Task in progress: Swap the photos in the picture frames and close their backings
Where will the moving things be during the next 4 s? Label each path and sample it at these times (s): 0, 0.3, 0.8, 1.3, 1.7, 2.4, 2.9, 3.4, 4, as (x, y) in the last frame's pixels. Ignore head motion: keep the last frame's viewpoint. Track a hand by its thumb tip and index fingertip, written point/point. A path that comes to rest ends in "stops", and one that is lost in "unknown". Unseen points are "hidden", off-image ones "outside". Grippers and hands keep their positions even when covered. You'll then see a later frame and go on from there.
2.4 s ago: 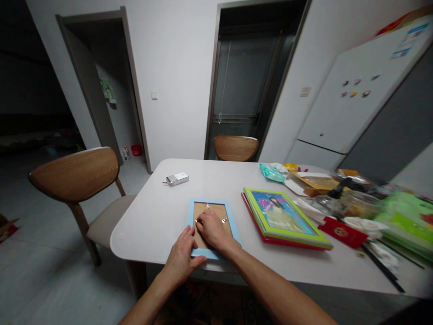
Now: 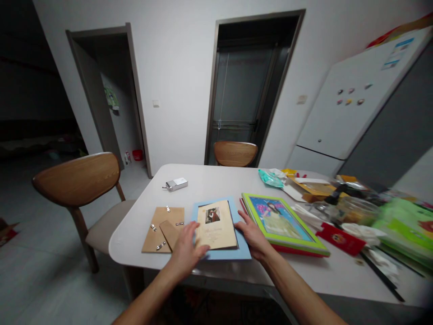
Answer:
cream printed insert sheet: (216, 225) (214, 221) (207, 215) (201, 209) (196, 205) (217, 230) stops
pink portrait photo: hidden (233, 234) (187, 227) (192, 228) (197, 204) hidden hidden hidden hidden
left hand: (203, 244)/(199, 224) (223, 243)/(229, 223) (174, 239)/(172, 227) (189, 253)/(184, 233) (192, 224)/(195, 214) (205, 249)/(204, 230) (216, 264)/(213, 244) (214, 269)/(216, 246) (156, 261)/(154, 242)
right hand: (234, 223)/(237, 211) (230, 222)/(229, 209) (236, 233)/(236, 222) (206, 232)/(204, 221) (208, 217)/(206, 210) (232, 227)/(227, 218) (224, 229)/(225, 227) (222, 234)/(219, 229) (168, 251)/(171, 236)

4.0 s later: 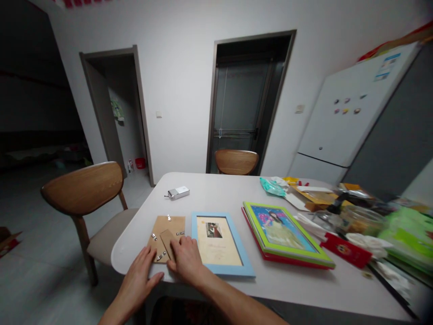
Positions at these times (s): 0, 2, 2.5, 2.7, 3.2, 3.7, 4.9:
light blue picture frame: (218, 244) (218, 244) (218, 244) (218, 244) (218, 244) (218, 241) (230, 222)
brown backing board with stand: (167, 238) (218, 238) (218, 238) (218, 238) (218, 238) (218, 238) hidden
white paper tissue: (369, 244) (369, 244) (369, 244) (369, 244) (367, 236) (374, 254) (374, 254)
right hand: (171, 261)/(173, 245) (321, 214)/(321, 216) unknown

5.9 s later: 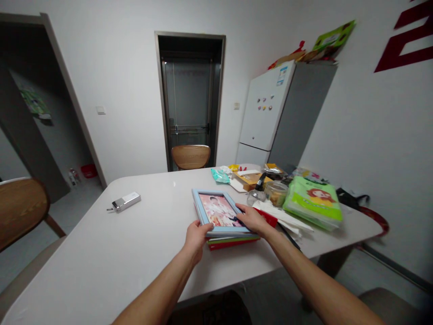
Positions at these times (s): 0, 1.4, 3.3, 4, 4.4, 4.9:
light blue picture frame: (221, 212) (160, 252) (150, 258) stops
brown backing board with stand: hidden (154, 252) (86, 273) (82, 278) stops
cream printed insert sheet: hidden hidden (141, 261) (148, 253) (148, 246) (158, 251)
pink portrait photo: (220, 211) hidden (161, 237) (165, 237) (165, 231) (172, 231)
left hand: (212, 225)/(211, 219) (159, 285)/(164, 261) (67, 285)/(66, 283) (138, 255)/(138, 247) (143, 254)/(149, 247) (145, 267)/(143, 248)
right hand: (238, 215)/(233, 205) (178, 252)/(175, 245) (154, 269)/(158, 258) (157, 264)/(163, 256) (165, 252)/(168, 238) (179, 244)/(176, 238)

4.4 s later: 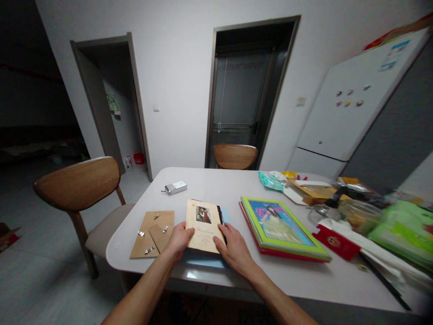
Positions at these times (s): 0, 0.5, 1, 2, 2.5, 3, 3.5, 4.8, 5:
brown backing board with stand: (154, 234) (154, 234) (154, 234) (154, 234) (154, 234) (156, 234) (162, 227) (207, 231) (208, 231)
cream printed insert sheet: (204, 226) (212, 233) (209, 232) (207, 231) (207, 233) (208, 233) (208, 233) hidden hidden
left hand: (197, 232)/(202, 227) (199, 243)/(195, 227) (206, 256)/(201, 234) (204, 249)/(203, 234) (211, 258)/(208, 245) (152, 258)/(147, 240) (157, 252)/(155, 233) (205, 265)/(204, 252) (204, 266)/(204, 253)
right hand: (217, 236)/(218, 225) (229, 234)/(223, 228) (227, 231)/(221, 226) (216, 242)/(217, 233) (215, 244)/(214, 241) (176, 258)/(177, 244) (176, 244)/(172, 230) (211, 260)/(204, 251) (213, 263)/(206, 255)

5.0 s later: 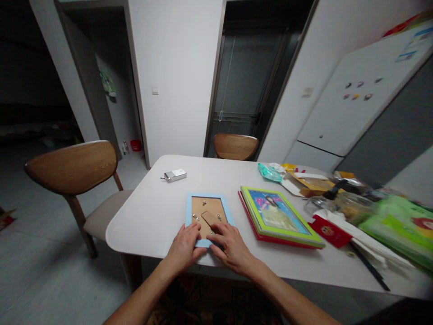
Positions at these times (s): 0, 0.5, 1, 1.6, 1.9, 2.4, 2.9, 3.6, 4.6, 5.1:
light blue picture frame: (209, 220) (212, 221) (212, 223) (211, 222) (209, 222) (210, 224) (209, 224) (213, 218) (292, 209) (243, 192)
pink portrait photo: hidden hidden hidden hidden hidden hidden hidden hidden (289, 207) (242, 190)
green picture frame: (277, 213) (277, 213) (277, 213) (277, 213) (277, 213) (277, 213) (277, 213) (277, 213) (274, 221) (233, 208)
red picture frame: (275, 239) (275, 239) (275, 239) (275, 239) (275, 239) (275, 239) (275, 239) (275, 239) (282, 235) (230, 212)
left hand: (204, 250)/(203, 238) (203, 252)/(202, 241) (203, 252)/(203, 241) (204, 254)/(203, 244) (204, 254)/(202, 243) (203, 255)/(203, 242) (203, 257)/(203, 243) (208, 244)/(205, 239) (272, 229)/(263, 213) unknown
right hand: (213, 247)/(206, 240) (223, 217)/(220, 221) (225, 218)/(225, 220) (199, 218)/(196, 219) (197, 218)/(195, 222) (210, 205)/(207, 205) (205, 201)/(207, 202) (240, 210)/(236, 210) (308, 214)/(300, 207) (252, 203)/(256, 201)

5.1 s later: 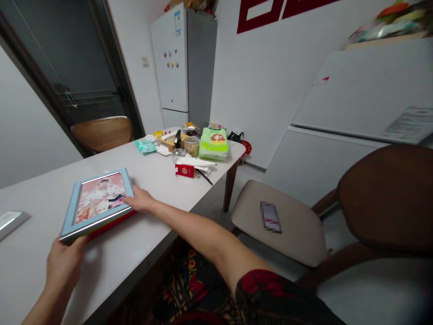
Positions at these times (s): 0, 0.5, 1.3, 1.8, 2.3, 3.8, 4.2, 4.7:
light blue picture frame: (100, 200) (72, 207) outside outside (58, 217) (87, 288) stops
pink portrait photo: (100, 197) (71, 204) outside outside (63, 212) hidden hidden hidden
green picture frame: (103, 223) (80, 229) outside outside (75, 239) (56, 217) stops
red picture frame: (107, 227) (87, 232) (25, 277) (25, 277) (85, 239) (71, 237) stops
right hand: (123, 199)/(129, 193) (107, 198)/(110, 189) (10, 251)/(18, 208) outside/(19, 225) (97, 207)/(109, 209) outside (104, 267)/(96, 262) (114, 242)/(111, 241)

